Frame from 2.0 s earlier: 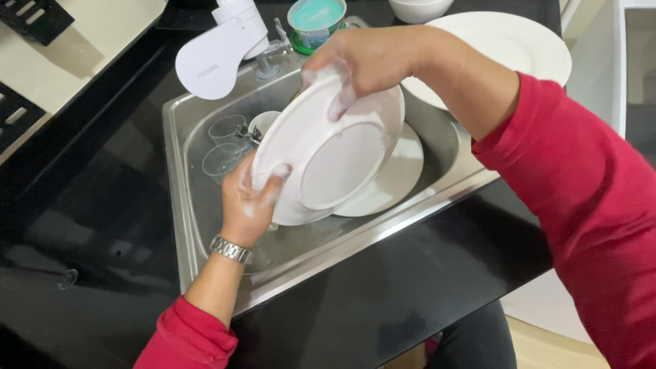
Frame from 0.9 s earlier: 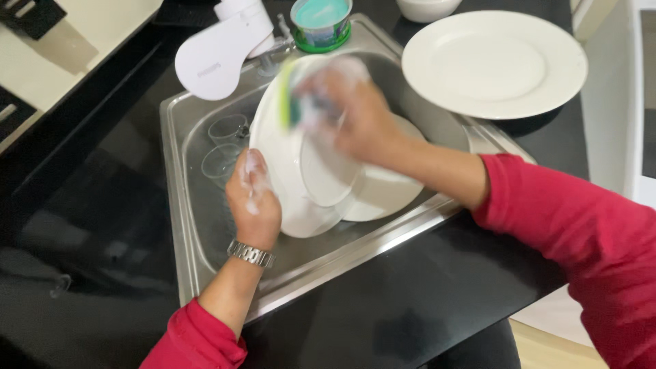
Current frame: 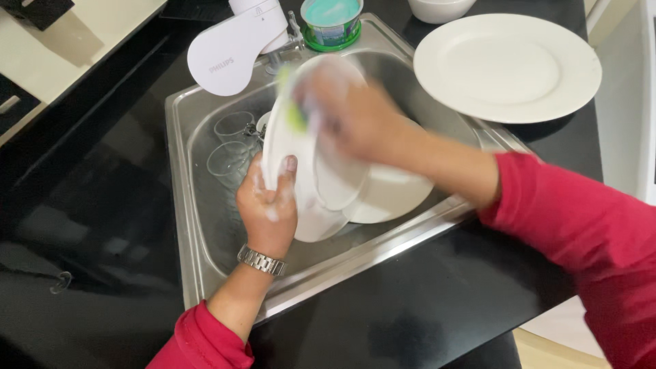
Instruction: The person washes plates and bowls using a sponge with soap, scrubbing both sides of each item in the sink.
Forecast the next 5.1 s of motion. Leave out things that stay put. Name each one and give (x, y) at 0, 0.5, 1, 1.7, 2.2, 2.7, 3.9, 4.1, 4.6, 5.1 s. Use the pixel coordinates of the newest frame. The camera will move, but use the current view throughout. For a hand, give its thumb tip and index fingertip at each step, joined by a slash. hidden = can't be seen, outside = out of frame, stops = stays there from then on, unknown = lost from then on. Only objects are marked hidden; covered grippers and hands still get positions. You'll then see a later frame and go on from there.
yellow-green sponge: (295, 103) (318, 185) (288, 159) (303, 176) (313, 157) (297, 183) (364, 138) (369, 201) (318, 115) (321, 131)
left hand: (289, 165)/(284, 158) (282, 159)/(284, 157) (267, 169)/(282, 171) (262, 161)/(273, 160) (275, 166)/(278, 161) (277, 166)/(273, 163) (279, 166)/(278, 165) (278, 164)/(275, 166) (276, 166)/(283, 164) (294, 174)/(284, 165)
right hand: (324, 129)/(306, 100) (337, 188)/(328, 164) (309, 164)/(291, 151) (327, 205)/(311, 201) (335, 172)/(323, 158) (322, 189)/(305, 158) (363, 130)/(364, 124) (366, 194)/(370, 187) (329, 118)/(327, 93) (337, 143)/(334, 124)

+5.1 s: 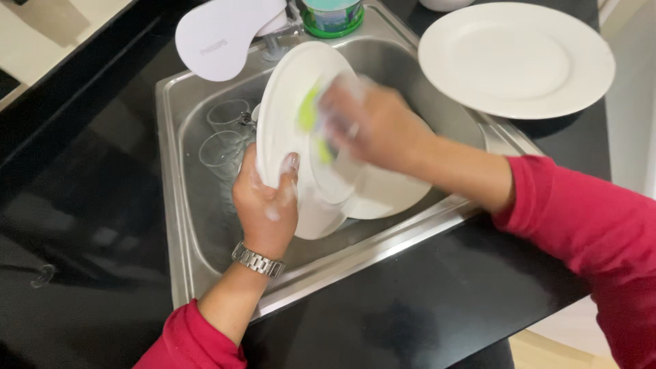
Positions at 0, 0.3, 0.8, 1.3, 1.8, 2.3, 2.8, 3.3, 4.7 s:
white round plate: (308, 140) (304, 142) (304, 142) (314, 143) (324, 141) (320, 145) (323, 149) (321, 140) (313, 131)
yellow-green sponge: (318, 123) (330, 180) (320, 192) (361, 96) (300, 142) (367, 94) (323, 108) (301, 145) (363, 143)
left hand: (289, 168)/(278, 158) (286, 160)/(276, 159) (284, 160)/(272, 158) (295, 167)/(282, 165) (304, 181)/(291, 171) (287, 174)/(287, 174) (287, 174)/(291, 171) (293, 171)/(285, 163) (261, 151)/(277, 151)
right hand: (335, 136)/(332, 116) (340, 178)/(335, 159) (329, 192)/(321, 170) (362, 88)/(364, 71) (316, 181)/(307, 159) (369, 90)/(374, 76) (329, 154)/(317, 118) (326, 181)/(313, 166) (361, 143)/(362, 130)

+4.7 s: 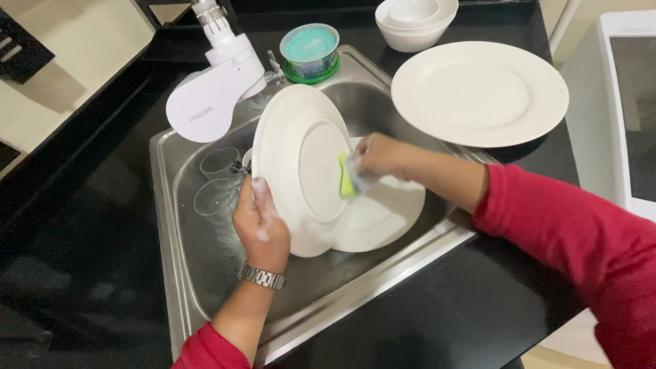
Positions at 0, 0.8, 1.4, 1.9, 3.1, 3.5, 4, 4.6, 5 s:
white round plate: (302, 169) (302, 167) (309, 170) (301, 168) (316, 167) stops
yellow-green sponge: (351, 174) (358, 219) (304, 126) (326, 222) (305, 152) (334, 216) (305, 123) (359, 198) (306, 164)
left hand: (255, 193)/(270, 191) (273, 182)/(273, 183) (291, 189)/(282, 192) (285, 184)/(278, 185) (275, 188)/(286, 200) (271, 187)/(282, 198) (294, 189)/(288, 185) (292, 187)/(285, 183) (274, 192)/(288, 187)
right hand: (349, 174)/(349, 162) (374, 231)/(362, 225) (324, 140)/(314, 129) (335, 221)/(331, 201) (317, 158)/(312, 131) (342, 219)/(338, 200) (318, 145)/(314, 126) (356, 196)/(367, 189) (316, 167)/(312, 144)

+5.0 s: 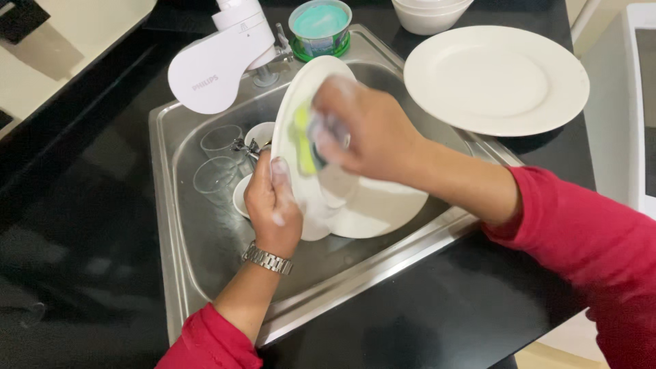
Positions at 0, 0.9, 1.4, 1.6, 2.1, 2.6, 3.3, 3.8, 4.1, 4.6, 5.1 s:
white round plate: (316, 149) (313, 147) (307, 149) (302, 150) (303, 148) (305, 148) (311, 150) (309, 149) (313, 151) (302, 148) (304, 151)
yellow-green sponge: (311, 140) (297, 165) (357, 134) (342, 206) (304, 212) (307, 191) (316, 168) (296, 165) (338, 94) (300, 206) (308, 208)
left hand: (275, 170)/(289, 165) (275, 171)/(284, 173) (264, 173)/(271, 165) (260, 170)/(269, 165) (251, 174)/(269, 173) (275, 167)/(277, 170) (285, 167)/(283, 172) (283, 174)/(282, 174) (283, 174)/(279, 177) (275, 173)/(270, 171) (275, 173)/(273, 177)
right hand: (320, 145)/(318, 120) (320, 171)/(306, 151) (367, 140)/(365, 131) (347, 208)/(337, 192) (318, 222)/(299, 214) (324, 213)/(311, 193) (327, 188)/(321, 165) (325, 187)/(309, 165) (354, 110)/(349, 85) (328, 211)/(298, 186) (331, 213)/(311, 187)

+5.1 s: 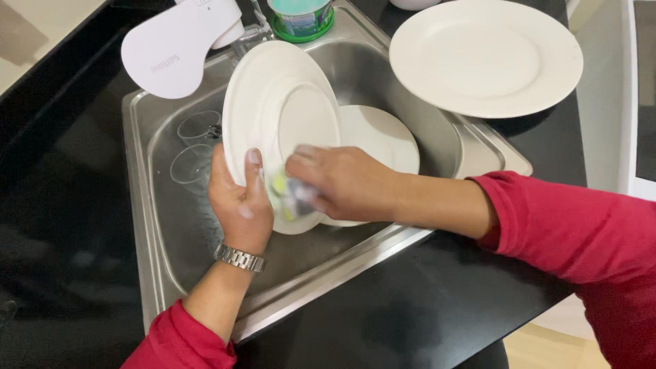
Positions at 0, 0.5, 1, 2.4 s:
yellow-green sponge: (290, 195) (337, 188) (334, 164) (330, 80)
right hand: (315, 200)/(292, 173) (341, 184)/(328, 167) (342, 166)/(326, 144) (341, 74)/(328, 55)

